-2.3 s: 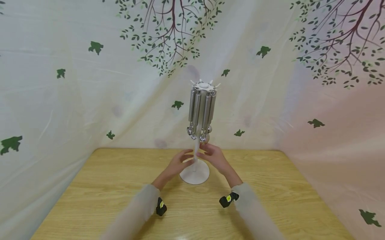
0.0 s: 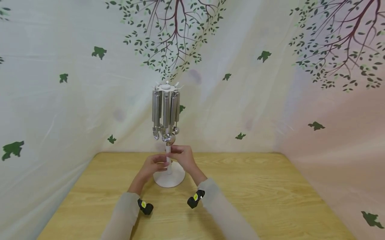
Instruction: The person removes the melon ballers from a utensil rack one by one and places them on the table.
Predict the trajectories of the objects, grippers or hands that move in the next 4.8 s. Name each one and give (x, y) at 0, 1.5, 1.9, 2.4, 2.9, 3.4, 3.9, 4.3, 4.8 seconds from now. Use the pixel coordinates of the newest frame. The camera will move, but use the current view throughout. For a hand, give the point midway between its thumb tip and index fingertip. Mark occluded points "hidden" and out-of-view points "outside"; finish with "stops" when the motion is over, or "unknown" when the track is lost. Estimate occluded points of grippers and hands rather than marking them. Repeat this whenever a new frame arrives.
small steel melon baller: (177, 112) (177, 112) (177, 112) (177, 112) (177, 112) (178, 113) (181, 113) (188, 111) (198, 127)
right hand: (168, 150) (183, 133) (185, 118) (181, 113) (181, 115) (179, 117) (182, 116) (189, 114) (199, 129)

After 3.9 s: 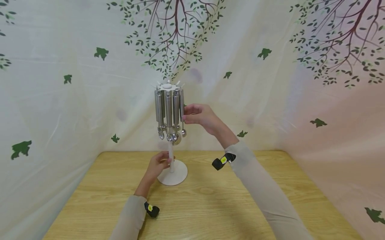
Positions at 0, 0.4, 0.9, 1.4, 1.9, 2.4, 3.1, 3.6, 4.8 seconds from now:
small steel melon baller: (182, 111) (189, 110) (200, 125) (202, 147) (200, 163) (200, 168) (199, 172) stops
right hand: (183, 115) (190, 112) (200, 127) (204, 149) (202, 163) (201, 167) (199, 169) (198, 170) (199, 166)

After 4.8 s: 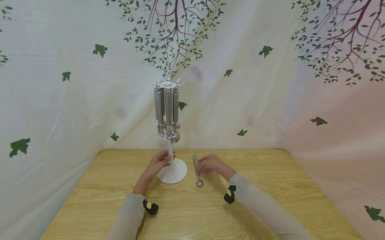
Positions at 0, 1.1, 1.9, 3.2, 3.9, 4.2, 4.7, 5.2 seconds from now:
large steel melon baller: (176, 113) (176, 113) (175, 114) (187, 115) (200, 136) (203, 147) (205, 158) (205, 165)
right hand: (199, 165) (183, 115) (175, 119) (186, 118) (201, 138) (205, 148) (206, 158) (205, 162)

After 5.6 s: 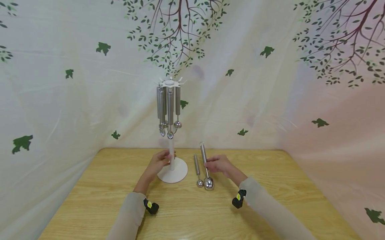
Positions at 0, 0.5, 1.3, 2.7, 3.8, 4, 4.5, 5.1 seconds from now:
right hand: (206, 163) (205, 165) (204, 167) (205, 165) (183, 121) (179, 117) (173, 116) (171, 119)

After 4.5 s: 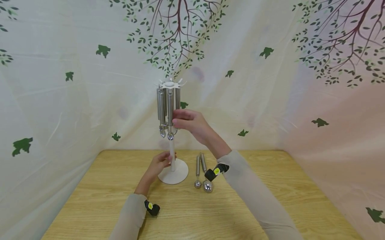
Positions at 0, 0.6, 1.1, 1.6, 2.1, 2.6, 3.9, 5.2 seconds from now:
oval steel melon baller: (170, 114) (170, 115) (170, 115) (172, 117) (194, 124) (211, 141) (212, 166) (210, 169)
right hand: (173, 117) (171, 120) (173, 118) (175, 120) (195, 127) (212, 141) (213, 165) (211, 167)

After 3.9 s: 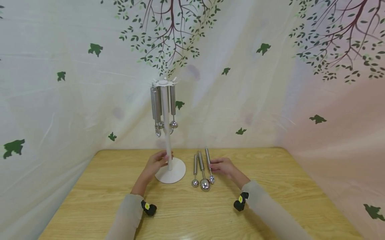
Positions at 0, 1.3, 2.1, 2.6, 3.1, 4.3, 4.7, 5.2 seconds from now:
right hand: (210, 164) (209, 166) (209, 166) (209, 158) (196, 135) (175, 107) stops

